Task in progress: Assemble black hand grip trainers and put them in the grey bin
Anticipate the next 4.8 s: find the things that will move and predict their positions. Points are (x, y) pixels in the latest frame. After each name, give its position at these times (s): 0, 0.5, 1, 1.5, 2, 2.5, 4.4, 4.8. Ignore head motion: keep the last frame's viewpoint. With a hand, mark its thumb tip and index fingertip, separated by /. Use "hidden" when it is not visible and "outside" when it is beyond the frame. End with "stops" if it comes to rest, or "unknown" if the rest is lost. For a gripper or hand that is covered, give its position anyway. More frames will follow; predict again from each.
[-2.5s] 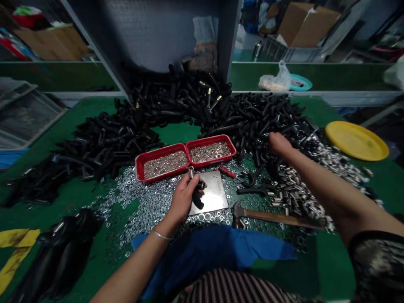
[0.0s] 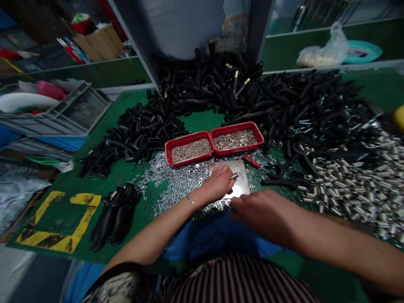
black grip handle with metal spring: (230, 178) (223, 180) (223, 180) (229, 180) (232, 182) (231, 183) hidden (233, 190)
wooden-handled claw hammer: (310, 211) (310, 211) (310, 211) (309, 197) (277, 198) (269, 190) (294, 188) (294, 188)
left hand: (236, 181)/(232, 180) (223, 141)/(225, 143) (226, 139)/(231, 138) (228, 173)/(227, 175) (233, 172)/(230, 175) (239, 191)/(229, 164) (194, 117)/(193, 107) (196, 121)/(184, 114)

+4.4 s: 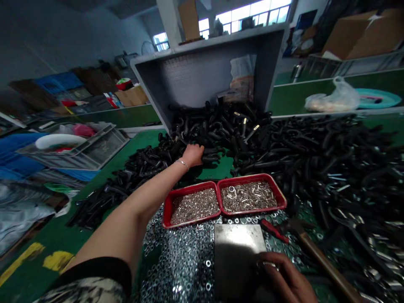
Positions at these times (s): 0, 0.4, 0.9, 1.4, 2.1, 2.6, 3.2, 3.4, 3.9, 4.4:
black grip handle with metal spring: hidden (250, 292) outside outside outside outside outside outside (241, 302) (229, 284)
black hooked handle with yellow label: hidden (197, 159) (184, 158) (235, 265) (232, 300) (234, 302) (239, 278) (239, 275) outside (218, 266)
left hand: (202, 162)/(201, 152) (203, 171)/(190, 161) (189, 167)/(187, 159) (240, 291)/(243, 276) (245, 280)/(247, 290) (251, 290)/(254, 283) (253, 294)/(248, 281) outside/(245, 275) outside (226, 205)/(226, 203)

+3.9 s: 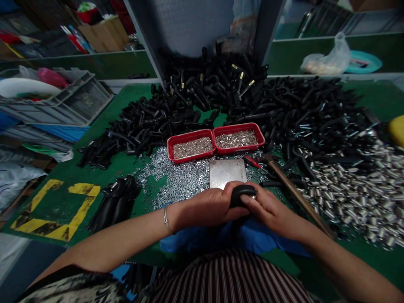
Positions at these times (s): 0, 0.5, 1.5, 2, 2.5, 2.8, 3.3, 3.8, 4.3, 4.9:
black grip handle with metal spring: (227, 192) (220, 188) (220, 188) (219, 188) (226, 184) (228, 185) (229, 185) (225, 187) (221, 189) (220, 189)
black hooked handle with yellow label: (239, 196) (213, 178) (213, 178) (225, 171) (228, 171) (225, 171) (225, 172) (234, 185) stops
wooden-handled claw hammer: (294, 190) (294, 190) (294, 190) (294, 190) (296, 188) (300, 187) (283, 189) (300, 177) stops
small red-handled tool: (252, 162) (252, 162) (252, 162) (252, 162) (252, 162) (252, 162) (252, 162) (250, 161) (250, 151) (239, 156)
left hand: (247, 208)/(242, 183) (221, 140)/(220, 141) (218, 152)/(222, 149) (223, 173)/(222, 175) (227, 176)/(225, 177) (226, 188)/(230, 180) (226, 186)/(233, 174) (225, 181)/(221, 171) stops
right hand: (240, 195)/(232, 192) (244, 138)/(244, 139) (241, 162)/(241, 163) (237, 168)/(236, 171) (273, 174)/(279, 171) (278, 175)/(282, 169) (270, 174)/(265, 171) (256, 165)/(259, 164) (243, 154)/(245, 149) (232, 158)/(236, 158)

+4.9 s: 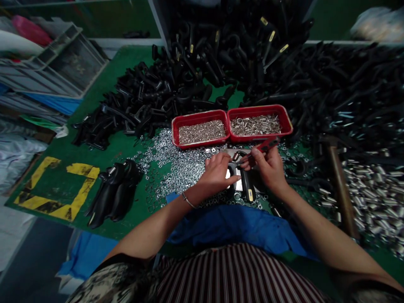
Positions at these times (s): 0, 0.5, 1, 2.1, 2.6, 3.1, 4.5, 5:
small red-handled tool: (262, 148) (263, 147) (256, 152) (271, 152) stops
left hand: (239, 176)/(233, 161) (239, 176)/(233, 161) (239, 176)/(233, 161) (199, 133)/(200, 134) (195, 132)/(198, 133) (198, 127)/(198, 127) (233, 168)/(231, 168) (234, 170)/(233, 170)
right hand: (253, 150)/(256, 150) (253, 150)/(256, 149) (244, 157)/(248, 154) (237, 160)/(235, 159) (237, 155)/(239, 155) (209, 125)/(211, 126) (235, 138)/(237, 140) (242, 168)/(243, 170)

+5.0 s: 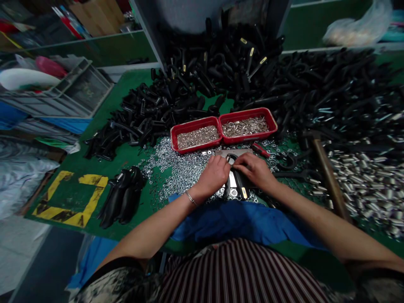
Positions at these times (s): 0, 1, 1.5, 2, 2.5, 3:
wooden-handled claw hammer: (329, 177) (328, 186) (328, 192) (273, 179) (278, 177) (275, 181)
left hand: (228, 168)/(228, 169) (190, 137)/(192, 138) (190, 133)/(195, 132) (203, 150)/(204, 153) (229, 151)/(230, 154) (230, 154)/(229, 158)

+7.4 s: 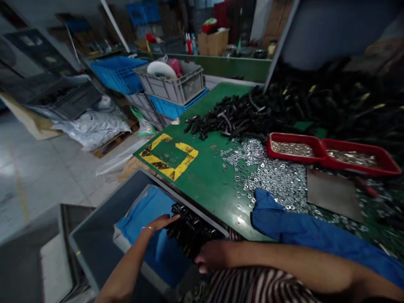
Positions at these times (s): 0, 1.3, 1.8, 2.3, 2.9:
black curved grip handle: hidden (246, 136) (256, 155) (265, 172) (294, 162)
left hand: (181, 213)/(172, 222) (246, 137)/(244, 136) unknown
right hand: (202, 272)/(198, 263) outside outside outside outside

